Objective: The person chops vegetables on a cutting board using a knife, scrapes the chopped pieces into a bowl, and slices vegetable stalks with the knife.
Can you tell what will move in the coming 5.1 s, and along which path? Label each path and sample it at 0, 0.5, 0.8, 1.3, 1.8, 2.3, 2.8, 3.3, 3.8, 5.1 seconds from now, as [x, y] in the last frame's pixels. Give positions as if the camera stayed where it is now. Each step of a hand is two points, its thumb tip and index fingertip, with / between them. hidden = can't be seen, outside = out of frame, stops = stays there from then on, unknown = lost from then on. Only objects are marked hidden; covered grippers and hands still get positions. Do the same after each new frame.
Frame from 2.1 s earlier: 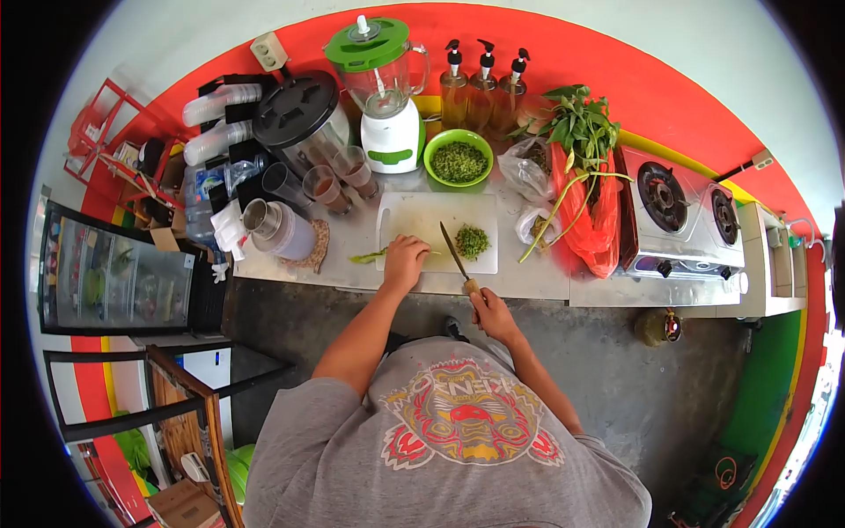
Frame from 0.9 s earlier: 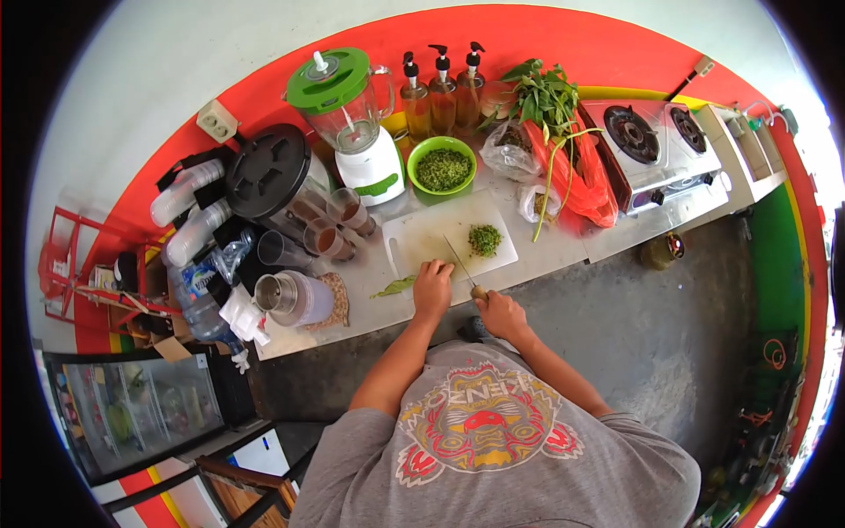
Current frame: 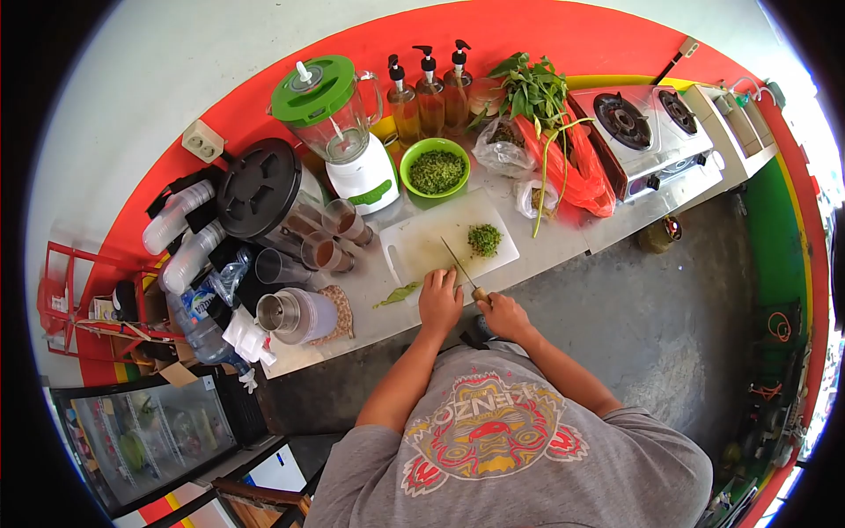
wooden-handled kitchen knife: [465, 272] [465, 275] [465, 276] [463, 276] [464, 281] [459, 277] [457, 276] [455, 276] [453, 276] [481, 257]
left hand: [459, 288]/[454, 269] [459, 288]/[453, 270] [458, 287]/[452, 271] [458, 288]/[449, 272] [457, 287]/[449, 272] [446, 278]/[446, 271] [444, 273]/[446, 271] [436, 281]/[442, 274] [438, 278]/[440, 274] [455, 268]/[458, 263]
right hand: [481, 302]/[490, 303] [480, 304]/[489, 307] [478, 305]/[488, 307] [479, 304]/[489, 303] [478, 310]/[486, 307] [475, 307]/[486, 306] [473, 305]/[484, 305] [470, 305]/[482, 306] [471, 305]/[484, 305] [501, 288]/[510, 289]

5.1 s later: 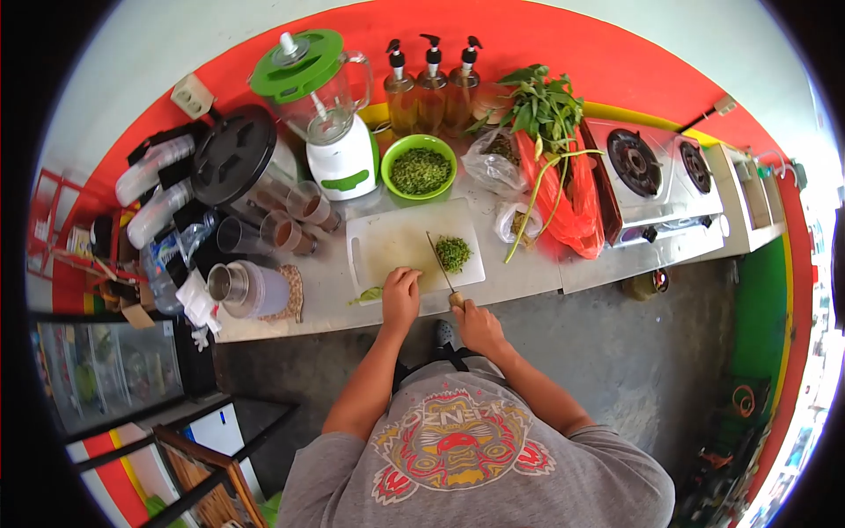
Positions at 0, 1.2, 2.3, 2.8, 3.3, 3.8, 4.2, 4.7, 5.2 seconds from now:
wooden-handled kitchen knife: [444, 272] [427, 279] [425, 283] [422, 279] [424, 285] [419, 278] [418, 279] [419, 285] [414, 280]
left hand: [414, 277]/[417, 273] [414, 279]/[417, 275] [402, 282]/[410, 275] [403, 285]/[396, 263] [402, 283]/[361, 250] stops
right hand: [456, 309]/[467, 312] [438, 317]/[454, 317] [432, 318]/[448, 318] [430, 315]/[448, 313] [430, 322]/[447, 321] [430, 319]/[448, 316] [427, 315]/[444, 313] [426, 325]/[444, 323] [422, 318]/[440, 314]

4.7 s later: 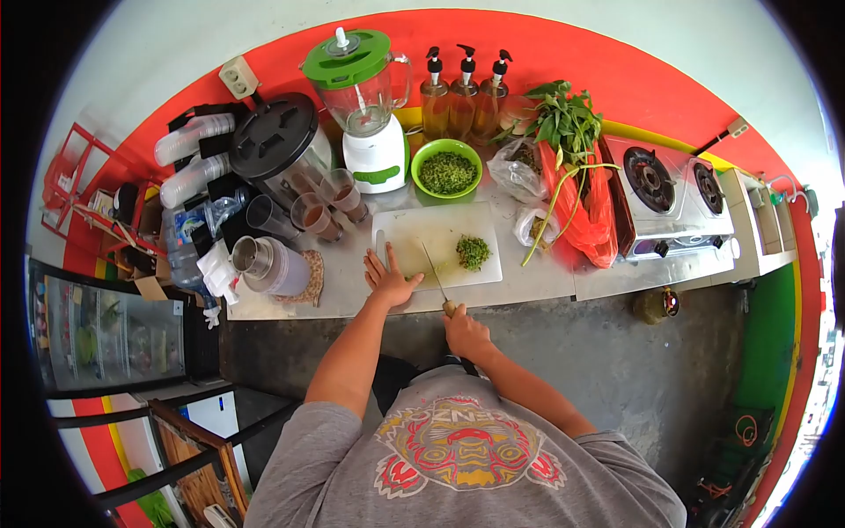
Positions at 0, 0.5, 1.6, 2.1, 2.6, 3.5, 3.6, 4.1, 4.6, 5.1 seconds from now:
wooden-handled kitchen knife: [438, 280] [434, 274] [433, 283] [430, 275] [429, 279] [427, 277] [435, 277] [423, 276] [460, 270] [440, 276]
green leafy vegetable stalks: [403, 281] [403, 279] hidden [407, 280] [408, 278] [407, 279] [409, 277] [403, 278] [412, 273] [416, 271]
right hand: [442, 318]/[459, 319] [439, 310]/[456, 309] [438, 319]/[456, 316] [435, 312]/[452, 312] [433, 312]/[450, 313] [431, 313]/[448, 312] [437, 312]/[453, 313] [433, 309]/[448, 311] [461, 302]/[476, 307] [445, 313]/[461, 316]

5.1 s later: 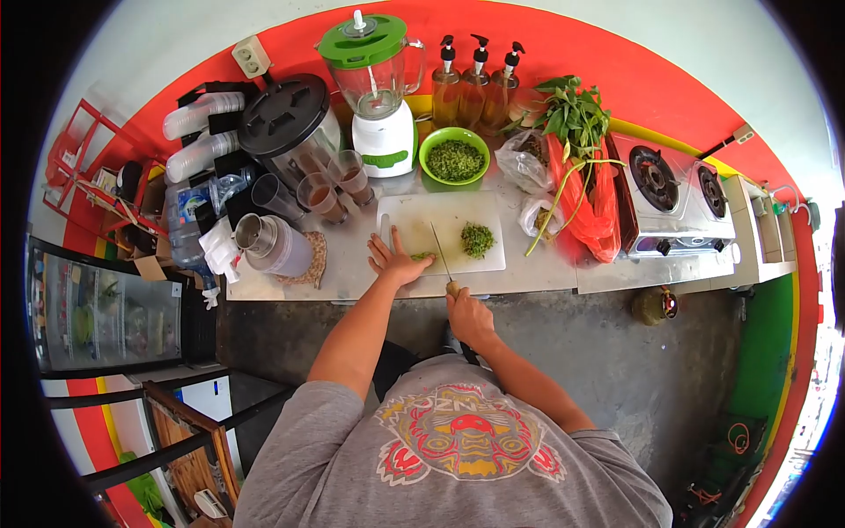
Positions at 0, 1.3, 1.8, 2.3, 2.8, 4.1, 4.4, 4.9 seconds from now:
left hand: [434, 259]/[389, 227] [432, 261]/[390, 227] [431, 261]/[390, 226] [426, 264]/[394, 227] [427, 263]/[428, 256] [424, 263]/[426, 260] [421, 258]/[423, 257] [422, 266]/[424, 265]

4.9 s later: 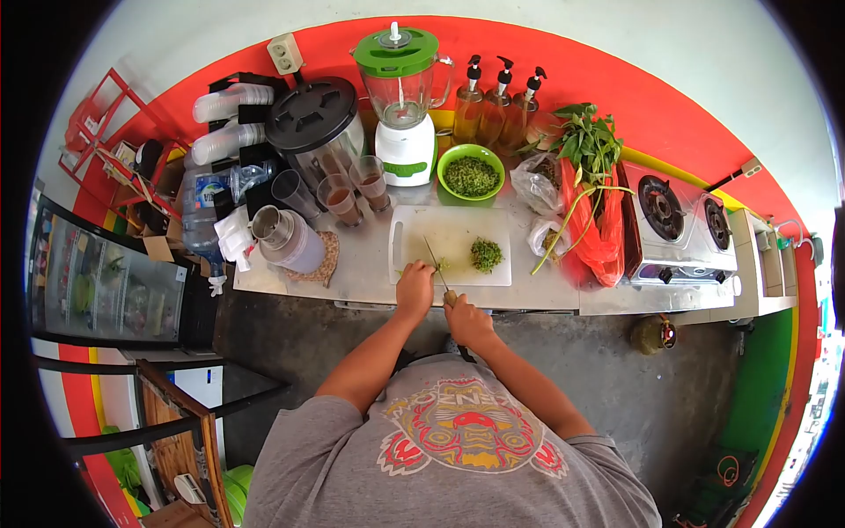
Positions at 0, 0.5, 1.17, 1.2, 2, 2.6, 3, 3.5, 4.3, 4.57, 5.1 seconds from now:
wooden-handled kitchen knife: [440, 272] [440, 274] [468, 270] [471, 269] [460, 272] [460, 277] [458, 272] stops
green leafy vegetable stalks: [428, 268] [432, 267] [430, 272] [431, 272] [452, 266] stops
left hand: [431, 275]/[433, 275] [431, 273]/[433, 272] [434, 274]/[434, 271] [435, 274]/[435, 271] [452, 266]/[454, 264] [451, 267]/[454, 266] stops
right hand: [444, 310]/[462, 311] [445, 307]/[462, 308] [465, 303]/[480, 307] [469, 302]/[484, 306] [460, 306]/[476, 311] [458, 311]/[475, 314] stops

